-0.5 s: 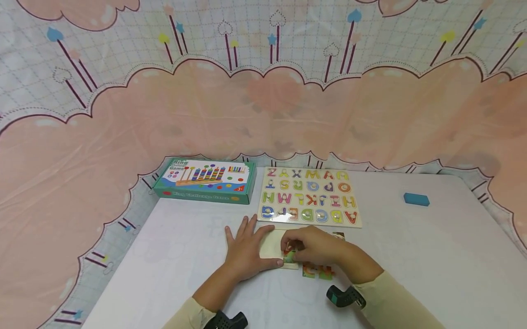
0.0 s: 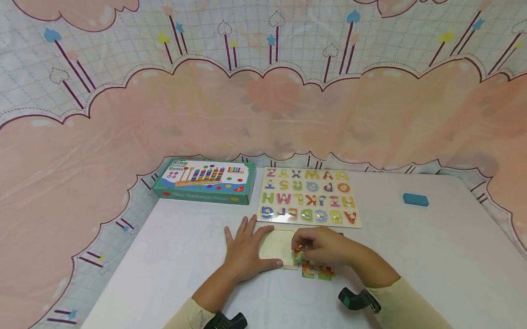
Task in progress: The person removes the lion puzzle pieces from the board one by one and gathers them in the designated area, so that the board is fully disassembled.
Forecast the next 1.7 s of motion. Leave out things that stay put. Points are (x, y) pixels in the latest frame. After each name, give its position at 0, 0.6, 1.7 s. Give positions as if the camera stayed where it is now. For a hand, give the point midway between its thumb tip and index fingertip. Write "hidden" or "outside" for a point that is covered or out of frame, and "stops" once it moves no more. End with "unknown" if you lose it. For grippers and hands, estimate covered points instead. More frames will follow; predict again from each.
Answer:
green and orange lion puzzle piece: (298, 257) (316, 261) hidden
right hand: (292, 253) (308, 257) unknown

